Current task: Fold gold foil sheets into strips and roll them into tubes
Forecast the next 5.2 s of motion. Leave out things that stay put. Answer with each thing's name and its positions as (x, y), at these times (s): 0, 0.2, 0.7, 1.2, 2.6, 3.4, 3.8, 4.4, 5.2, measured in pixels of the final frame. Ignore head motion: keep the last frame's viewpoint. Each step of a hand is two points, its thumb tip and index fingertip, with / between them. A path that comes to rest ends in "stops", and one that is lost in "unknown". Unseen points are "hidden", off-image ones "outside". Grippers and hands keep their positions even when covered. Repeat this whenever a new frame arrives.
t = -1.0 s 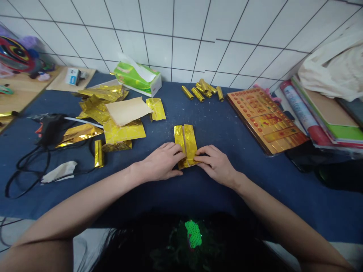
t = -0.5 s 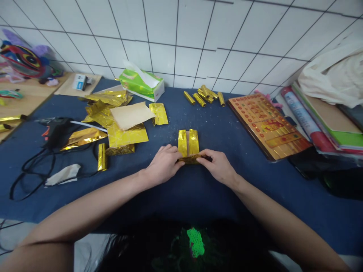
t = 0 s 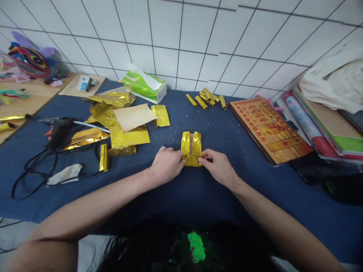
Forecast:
gold foil sheet: (192, 150) (192, 149) (192, 149) (194, 149) (199, 149) (202, 152) (203, 153) (202, 158) (202, 164)
left hand: (183, 160)/(178, 162) (184, 159)/(177, 162) (190, 171)/(194, 161) (193, 187)/(197, 162) (192, 184)/(195, 157) (193, 183)/(193, 156) unknown
right hand: (200, 159)/(199, 160) (200, 158)/(199, 160) (202, 158)/(198, 156) (203, 158)/(200, 156) (193, 190)/(193, 170) (193, 190)/(190, 174) (189, 197)/(188, 174) (188, 192)/(186, 169) (187, 212)/(181, 185)

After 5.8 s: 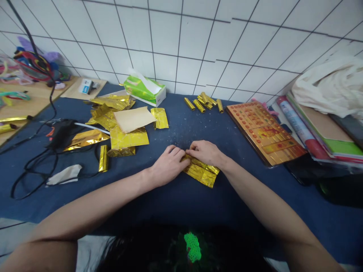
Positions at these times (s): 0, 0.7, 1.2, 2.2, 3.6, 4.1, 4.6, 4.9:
gold foil sheet: (201, 171) (192, 165) (192, 166) (189, 177) (187, 164) (186, 159) stops
left hand: (183, 164)/(187, 161) (185, 150)/(181, 157) (183, 152)/(179, 156) (185, 157)/(185, 163) (180, 146)/(179, 149) (178, 144)/(176, 144) (181, 147)/(183, 144) (184, 159)/(188, 152)
right hand: (187, 151)/(191, 154) (193, 148)/(194, 156) (192, 149)/(193, 157) (188, 155)/(197, 163) (193, 146)/(195, 152) (198, 143)/(197, 147) (189, 159)/(186, 153) (191, 161)/(186, 153)

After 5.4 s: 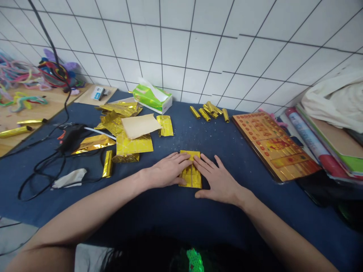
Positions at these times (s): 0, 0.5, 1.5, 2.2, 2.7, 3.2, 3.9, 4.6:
gold foil sheet: (190, 169) (190, 168) (191, 163) (193, 165) (193, 163) (195, 165) stops
left hand: (184, 184)/(192, 164) (180, 185)/(188, 174) (185, 169)/(189, 163) (192, 196)/(197, 173) (192, 197)/(198, 172) (195, 210)/(200, 180) (196, 216)/(199, 177) (198, 214)/(199, 177)
right hand: (195, 196)/(192, 162) (200, 182)/(196, 176) (200, 171)/(197, 169) (208, 162)/(204, 152) (192, 185)/(191, 158) (198, 181)/(192, 159) (202, 166)/(200, 149) (195, 155)/(199, 160)

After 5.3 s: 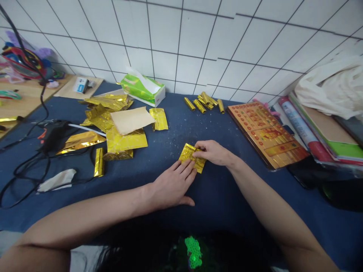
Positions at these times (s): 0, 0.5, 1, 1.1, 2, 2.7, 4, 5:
left hand: (195, 205)/(197, 170) (196, 178)/(190, 160) (195, 165)/(192, 166) (195, 164)/(192, 166) (191, 164)/(191, 165) (195, 200)/(196, 169) stops
right hand: (193, 154)/(195, 155) (196, 145)/(199, 151) (194, 146)/(195, 153) (193, 146)/(195, 153) (192, 145)/(194, 151) (190, 148)/(192, 152) (190, 169)/(186, 146) (187, 174)/(182, 150)

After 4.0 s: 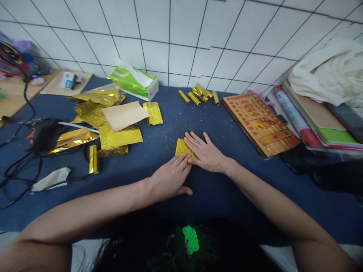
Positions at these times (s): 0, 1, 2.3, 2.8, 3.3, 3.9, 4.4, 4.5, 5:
stack of tan-backed foil sheets: hidden (236, 137) (234, 135) (225, 116) (139, 111) stops
right hand: (187, 162)/(182, 139) (184, 167)/(178, 144) (238, 139)/(241, 138) (232, 115)/(234, 105) (151, 104)/(142, 96) (179, 123)/(177, 121) (187, 169)/(181, 145) (188, 167)/(181, 144) (193, 151)/(187, 134)

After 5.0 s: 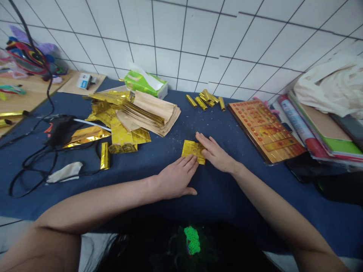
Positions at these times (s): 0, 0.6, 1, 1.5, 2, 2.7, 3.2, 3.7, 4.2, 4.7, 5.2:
left hand: (197, 194)/(198, 163) (197, 194)/(198, 163) (193, 174)/(198, 157) (188, 159)/(189, 160) (187, 159)/(187, 159) (186, 156)/(184, 155) (186, 161)/(185, 163) (186, 160)/(186, 161) (187, 151)/(188, 153) (184, 147)/(186, 149) (184, 146)/(185, 149)
right hand: (199, 154)/(194, 136) (198, 157)/(192, 141) (204, 166)/(200, 163) (203, 160)/(199, 161) (203, 159)/(198, 160) (204, 160)/(201, 163) (203, 164)/(200, 164) (204, 162)/(200, 162) (205, 154)/(201, 156) (201, 147)/(198, 151) (199, 146)/(197, 149)

